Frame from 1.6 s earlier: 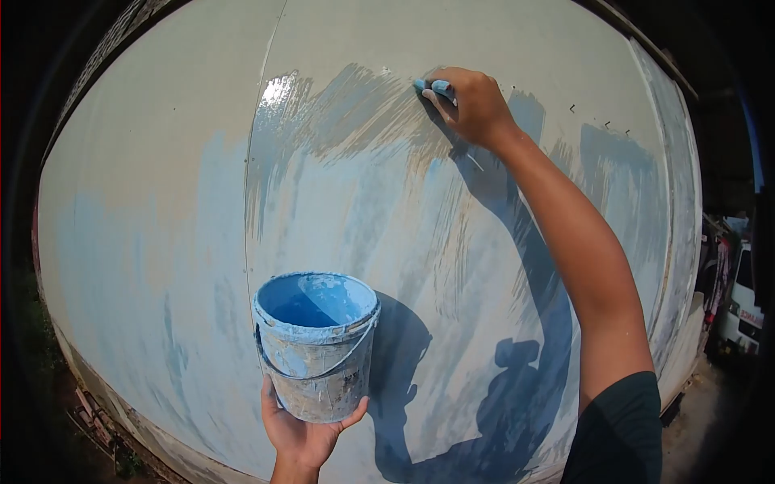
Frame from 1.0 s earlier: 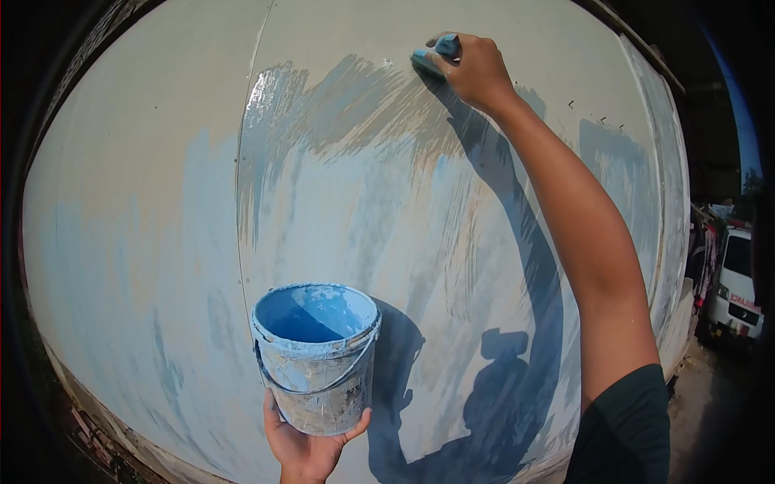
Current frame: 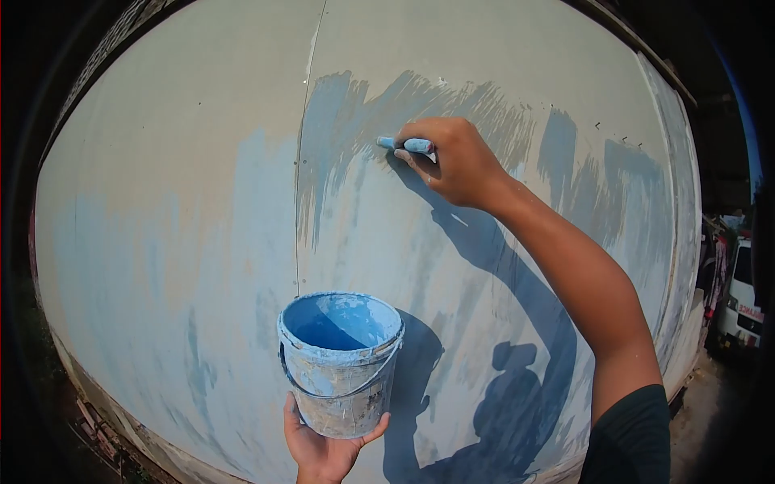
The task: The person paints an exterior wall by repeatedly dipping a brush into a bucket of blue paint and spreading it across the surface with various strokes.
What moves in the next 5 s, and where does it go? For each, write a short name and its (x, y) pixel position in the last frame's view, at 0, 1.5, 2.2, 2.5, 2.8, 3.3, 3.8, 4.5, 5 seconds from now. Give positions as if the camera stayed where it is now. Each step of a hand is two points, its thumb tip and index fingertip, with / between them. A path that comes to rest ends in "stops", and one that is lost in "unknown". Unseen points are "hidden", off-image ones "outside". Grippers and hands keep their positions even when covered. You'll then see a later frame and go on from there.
paint-stained blue bucket: (340, 363) hidden (333, 365) (336, 364) (338, 366) (339, 366) (343, 366) (355, 365) (355, 416)
blue-handled paintbrush: (402, 144) (418, 93) (432, 137) (405, 250) (411, 82) (382, 116) (370, 149) (407, 266) (465, 356)
right hand: (406, 154)/(400, 149) (420, 100)/(418, 94) (439, 150)/(434, 138) (408, 263)/(404, 256) (415, 89)/(414, 84) (386, 123)/(380, 120) (375, 166)/(366, 155) (413, 283)/(404, 273) (494, 370)/(489, 354)

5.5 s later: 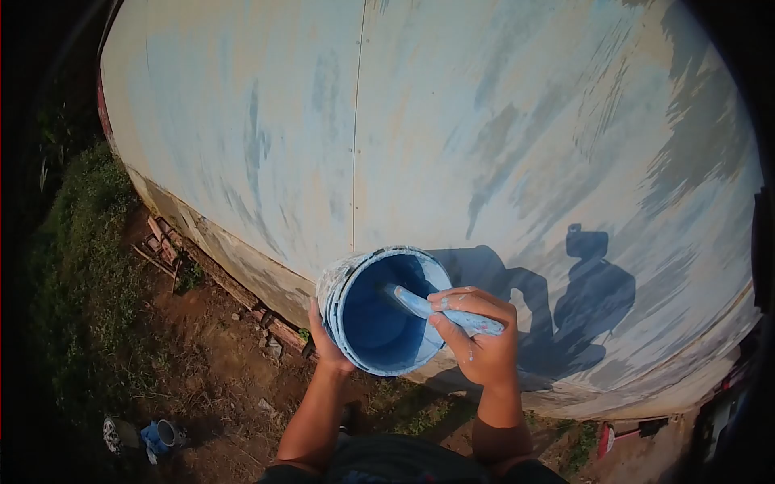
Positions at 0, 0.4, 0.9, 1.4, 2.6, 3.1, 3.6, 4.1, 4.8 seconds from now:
paint-stained blue bucket: (383, 310) (394, 304) (401, 282) (437, 269) (572, 248) (618, 153) (600, 155) (564, 169) (530, 175)
blue-handled paintbrush: (436, 310) (433, 304) (460, 276) (507, 292) (702, 275) hidden (675, 40) (676, 51) (682, 63)
left hand: (312, 297)/(349, 279) (319, 292)/(358, 272) (326, 279)/(366, 261) (364, 277)/(420, 261) (487, 255)/(561, 241) (553, 154)/(610, 153) (526, 153)/(588, 150) (492, 174)/(555, 169) (448, 184)/(517, 176)
right hand: (434, 317)/(441, 304) (429, 309)/(434, 296) (462, 287)/(467, 276) (513, 307)/(523, 293) (698, 309)/(699, 278) unknown

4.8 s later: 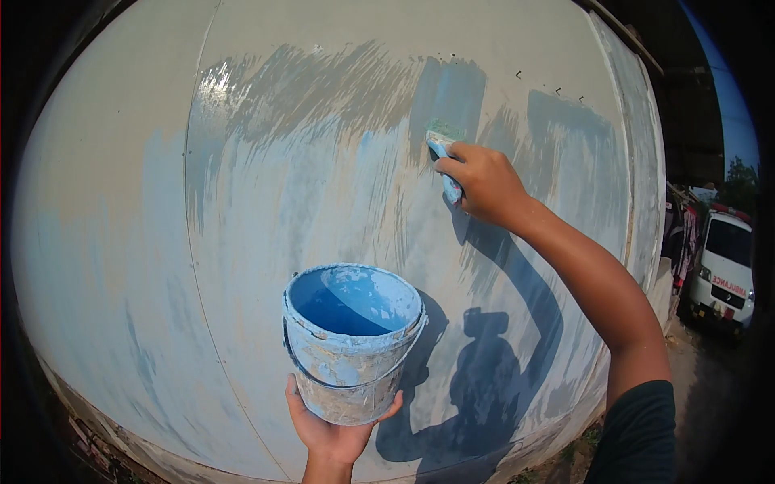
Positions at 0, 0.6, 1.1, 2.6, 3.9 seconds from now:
paint-stained blue bucket: (351, 342) (338, 330) (340, 322) (354, 324) (352, 324)
blue-handled paintbrush: (444, 157) (450, 50) (417, 61) (466, 50) (409, 88)
left hand: (291, 379)/(342, 347) (279, 371)/(330, 335) (277, 364)/(328, 325) (287, 359)/(338, 325) (291, 367)/(333, 331)
right hand: (454, 182)/(443, 167) (454, 59)/(447, 46) (419, 51)/(419, 51) (461, 63)/(461, 54) (412, 102)/(405, 92)

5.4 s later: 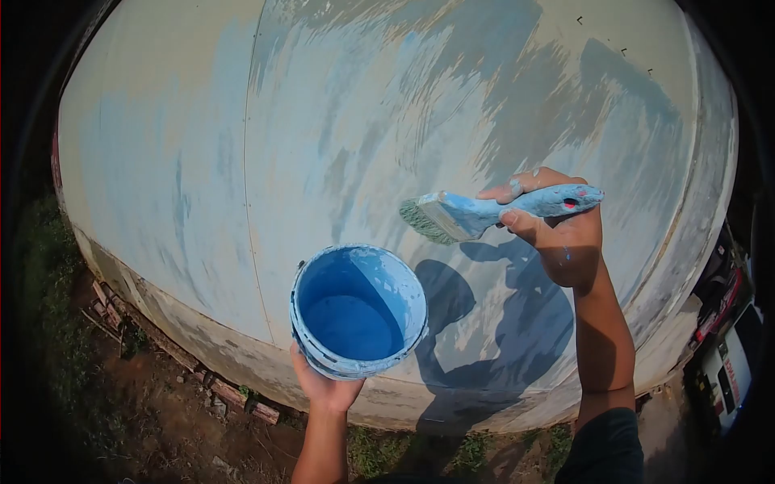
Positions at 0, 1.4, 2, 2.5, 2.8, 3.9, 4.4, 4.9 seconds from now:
paint-stained blue bucket: (358, 312) (336, 355) (366, 338) (373, 342) (372, 339) (483, 236) (529, 192) (517, 199)
blue-handled paintbrush: (494, 212) (390, 334) (416, 335) (414, 334) (422, 334) (577, 191) (578, 23) (577, 21)
left hand: (296, 332)/(333, 305) (270, 364)/(292, 338) (312, 357)/(335, 334) (319, 360)/(342, 336) (321, 359)/(345, 335) (423, 249)/(466, 233) (477, 205)/(515, 192) unknown
right hand: (501, 213)/(499, 200) (391, 332)/(392, 328) (427, 323)/(428, 320) (422, 320)/(423, 317) (439, 328)/(439, 322) (573, 218)/(577, 196) (573, 36)/(578, 25) (583, 36)/(578, 20)

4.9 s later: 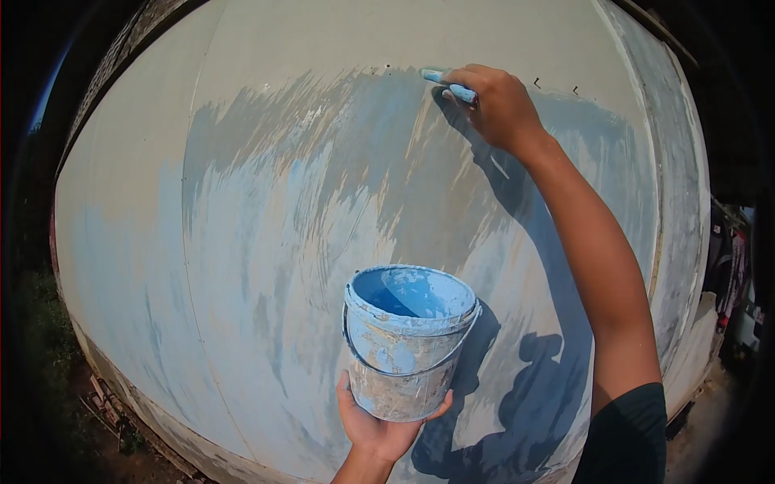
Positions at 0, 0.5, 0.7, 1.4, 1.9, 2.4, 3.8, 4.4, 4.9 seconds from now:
paint-stained blue bucket: (429, 333) (414, 345) (413, 347) (396, 348) (379, 355) (382, 345) (386, 343) (391, 347) (394, 345)
blue-handled paintbrush: (447, 82) (467, 101) (469, 106) (458, 155) (476, 168) (510, 81) (429, 149) (462, 193) (541, 70)
right hand: (462, 99)/(447, 81) (480, 120)/(467, 103) (480, 122)/(469, 107) (464, 161)/(460, 153) (485, 191)/(473, 177) (517, 93)/(509, 81) (443, 155)/(426, 144) (479, 202)/(467, 189) (540, 83)/(534, 74)

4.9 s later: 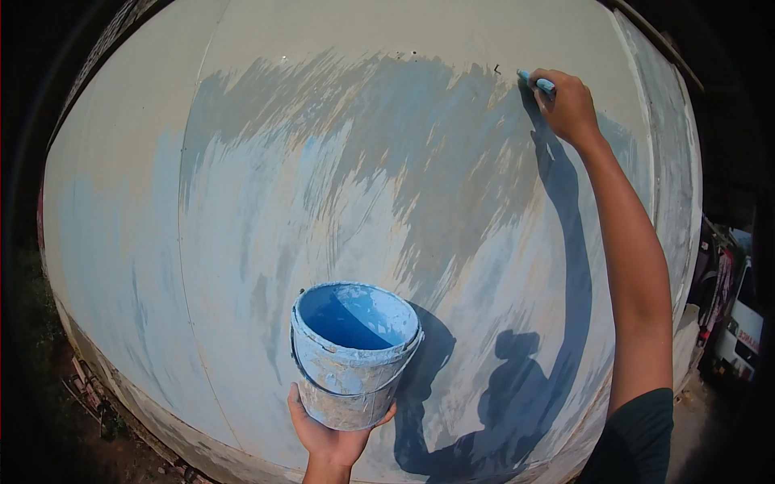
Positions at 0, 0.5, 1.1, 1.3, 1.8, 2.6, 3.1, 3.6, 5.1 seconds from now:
paint-stained blue bucket: (354, 355) (350, 356) (343, 360) (335, 365) (329, 368) (327, 386) (277, 407) (240, 369) (239, 306)
blue-handled paintbrush: (536, 81) (389, 195) (417, 224) (400, 281) (454, 199) (390, 308) (298, 354) (259, 311) (246, 262)
left hand: (289, 386)/(335, 355) (294, 386)/(341, 358) (287, 396)/(332, 361) (279, 396)/(323, 367) (287, 392)/(325, 369) (262, 402)/(291, 379) (211, 411)/(233, 391) (181, 368)/(204, 356) (192, 312)/(226, 307)
right hand: (533, 94)/(528, 84) (391, 202)/(386, 194) (420, 238)/(416, 231) (405, 291)/(401, 282) (454, 213)/(450, 199) (391, 312)/(389, 304) (301, 364)/(290, 351) (257, 319)/(255, 305) (244, 274)/(246, 261)

